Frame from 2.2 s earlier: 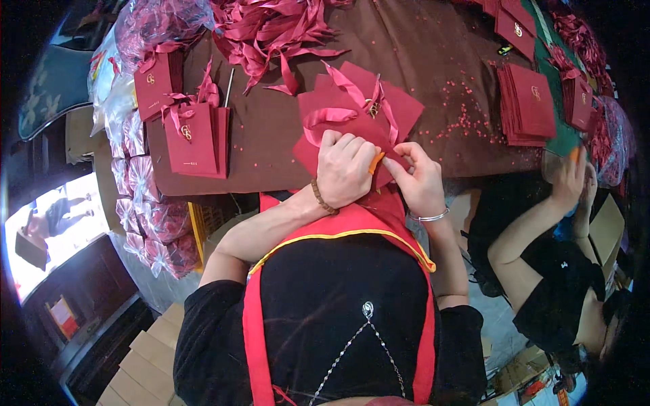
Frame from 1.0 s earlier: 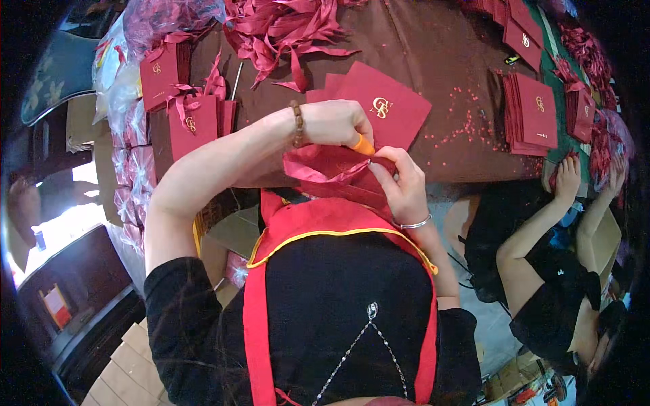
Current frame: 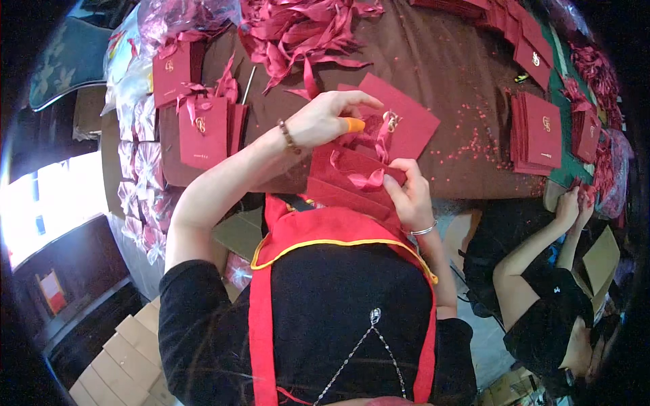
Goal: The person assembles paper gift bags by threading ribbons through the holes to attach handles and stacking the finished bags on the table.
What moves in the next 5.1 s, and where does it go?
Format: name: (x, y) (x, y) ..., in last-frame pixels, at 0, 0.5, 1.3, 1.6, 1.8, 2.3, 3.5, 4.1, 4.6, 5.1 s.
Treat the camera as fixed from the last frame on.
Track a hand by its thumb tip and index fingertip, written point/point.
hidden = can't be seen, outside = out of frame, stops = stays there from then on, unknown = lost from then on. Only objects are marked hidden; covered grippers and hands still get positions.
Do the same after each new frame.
red gift bag with ribbon handles: (350, 185) (348, 179) (379, 144) (301, 140) (134, 130) (145, 136) (211, 130) (227, 138) (217, 139) hidden
stack of red gift bags with handles: (208, 131) (208, 131) (208, 131) (208, 131) (208, 131) (208, 131) (208, 131) (227, 142) (212, 142) (218, 129)
left hand: (362, 126)/(377, 111) (402, 103)/(380, 103) (360, 157)/(370, 109) (272, 174)/(262, 136) (157, 146)/(128, 131) (159, 150)/(135, 139) (198, 134)/(185, 134) (211, 144)/(196, 140) (198, 147)/(179, 130) (214, 143)/(203, 125)
right hand: (385, 177)/(390, 167) (383, 175)/(389, 164) (416, 134)/(426, 115) (382, 125)/(381, 105) (323, 147)/(319, 133) (212, 112)/(202, 116) (227, 122)/(236, 86) (252, 150)/(268, 117) (245, 144)/(258, 101) (243, 94)/(237, 76)

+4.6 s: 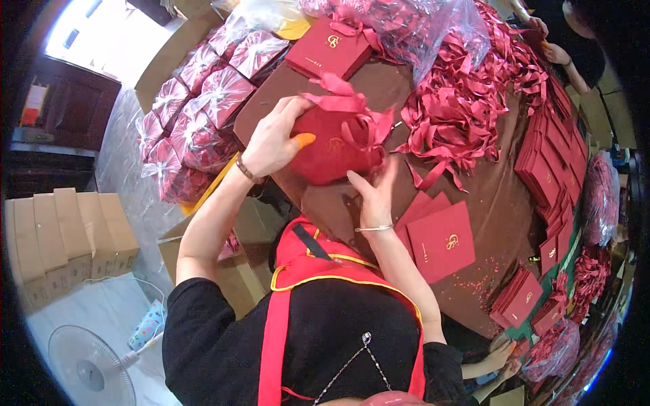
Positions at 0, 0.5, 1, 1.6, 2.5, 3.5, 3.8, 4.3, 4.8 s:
stack of red gift bags with handles: (333, 150) (357, 152) (361, 156) (297, 55) (320, 58) (293, 71) (331, 54) (328, 63) (330, 65)
stack of red gift bags with handles: (329, 51) (329, 51) (329, 51) (329, 51) (329, 51) (293, 83) (333, 51) stops
left hand: (311, 138)/(309, 108) (333, 152)/(342, 132) (337, 163)/(344, 145) (284, 47)/(294, 29) (312, 52)/(306, 52) (306, 63)/(301, 53) (321, 56)/(316, 32) (301, 49)/(298, 10) (276, 42)/(308, 46)
right hand: (349, 173)/(381, 148) (387, 139)/(396, 122) (355, 166)/(372, 134) (345, 31)/(332, 34) (349, 37)/(359, 34) (339, 71)/(352, 63) (362, 73)/(392, 64) (339, 77)/(357, 46) (345, 79)/(366, 48)

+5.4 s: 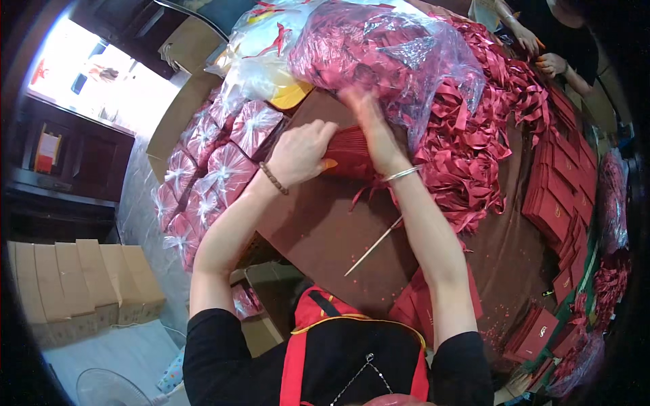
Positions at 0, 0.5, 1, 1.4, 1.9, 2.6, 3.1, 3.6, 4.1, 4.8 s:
stack of red gift bags with handles: (347, 152) (321, 162) (312, 140) (307, 126) (309, 126) (316, 131) (320, 127) (326, 130) stops
stack of red gift bags with handles: (347, 147) (321, 161) (312, 145) (307, 134) (308, 135) (315, 138) (321, 132) (326, 134) stops
flat red paper gift bag: (427, 304) (427, 304) (427, 304) (427, 304) (427, 304) (427, 304) (427, 304) (427, 304) (427, 304) (454, 303)
left hand: (328, 161)/(326, 131) (316, 159)/(318, 131) (302, 128)/(308, 120) (304, 107)/(307, 106) (303, 114)/(296, 98) (333, 136)/(325, 98) (334, 126)/(334, 96) (332, 121)/(335, 99) (315, 103)/(321, 82) (426, 224)/(425, 210)
right hand: (357, 99)/(337, 101) (333, 165)/(343, 111) (323, 136)/(330, 107) (311, 135)/(316, 107) (307, 151)/(324, 110) (319, 156)/(344, 130) (332, 129)/(350, 107) (342, 143)/(347, 123) (500, 294)/(507, 283) (463, 307)/(478, 291)

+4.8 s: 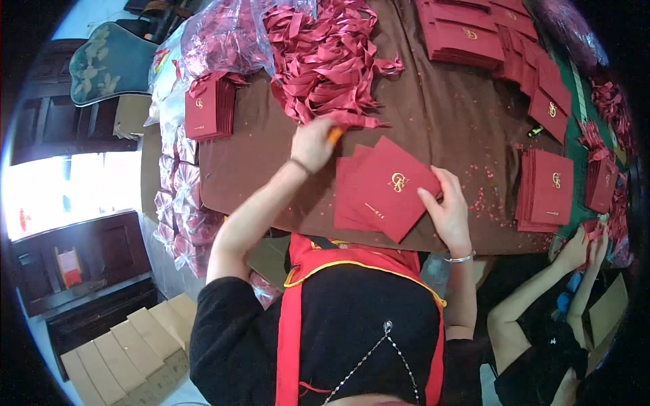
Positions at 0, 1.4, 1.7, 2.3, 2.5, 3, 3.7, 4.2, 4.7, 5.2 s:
flat red paper gift bag: (392, 188) (371, 198) (371, 198) (371, 198) (375, 190) (361, 196) (354, 208) stops
red satin ribbon: (355, 121) (349, 141) (331, 170) (320, 195) (317, 200) (303, 201) (285, 194) stops
left hand: (340, 130)/(335, 119) (270, 161)/(277, 160) (279, 160)/(284, 146) (351, 178)/(361, 167) (337, 165)/(347, 156) (340, 169)/(343, 161) (352, 181)/(354, 177) (359, 184)/(360, 179) stops
right hand: (425, 192)/(438, 168) (427, 115)/(403, 113) (384, 135)/(365, 144) (350, 196)/(354, 180) (394, 183)/(405, 163) (383, 190)/(397, 170) (384, 184)/(385, 179) (378, 193)/(382, 180) stops

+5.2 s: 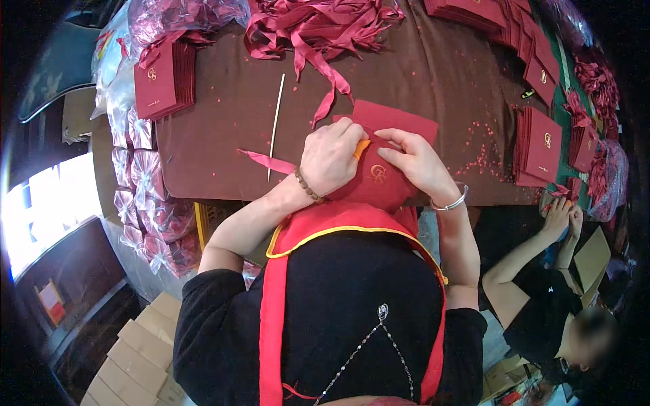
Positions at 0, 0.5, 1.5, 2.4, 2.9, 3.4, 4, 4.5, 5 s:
flat red paper gift bag: (372, 175) (369, 175) (371, 177) (358, 184) (358, 173) (359, 172) (359, 176) (363, 178) (366, 178)
red satin ribbon: (272, 162) (270, 161) (277, 160) (304, 169) (306, 165) (302, 163) (368, 123) (360, 120) (373, 121)
left hand: (360, 142)/(361, 137) (357, 142)/(355, 138) (364, 153)/(367, 146) (353, 152)/(347, 148) (300, 131)/(306, 117) (250, 195)/(266, 167) (359, 134)/(364, 130) (368, 132)/(369, 116) (362, 136)/(373, 124)
right hand: (380, 151)/(375, 136) (378, 152)/(375, 137) (379, 151)/(376, 134) (362, 163)/(369, 152) (373, 153)/(377, 132) (378, 155)/(385, 137) (376, 161)/(380, 141) (401, 173)/(404, 163) (402, 165)/(402, 161)

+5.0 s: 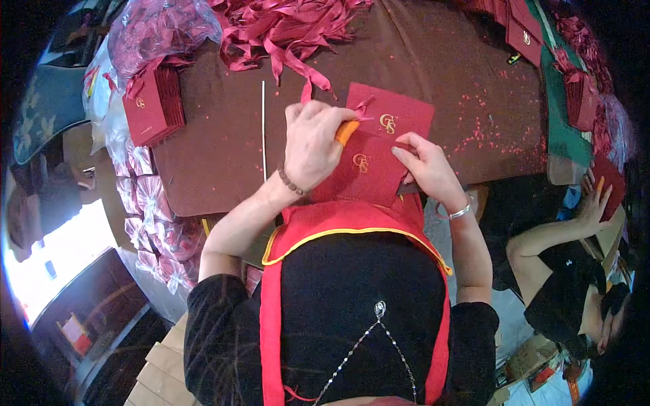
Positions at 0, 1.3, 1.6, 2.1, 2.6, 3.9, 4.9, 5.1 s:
flat red paper gift bag: (357, 171) (364, 176) (365, 175) (364, 178) (366, 177) (343, 177) (350, 171) (342, 175)
red satin ribbon: (355, 112) (332, 119) (333, 118) (328, 121) (328, 124) (346, 161) (363, 161) (341, 174)
left hand: (348, 128)/(357, 115) (370, 158)/(367, 155) (366, 158)/(369, 152) (373, 163)/(370, 162) (367, 152)/(366, 150) (366, 143)/(361, 139) (348, 170)/(343, 161) (355, 102)/(348, 85)
right hand: (396, 151)/(396, 147) (393, 159)/(393, 150) (393, 159)/(392, 150) (390, 163)/(391, 151) (390, 163)/(386, 146) (379, 162)/(383, 150) (383, 161)/(386, 148) (379, 169)/(380, 152)

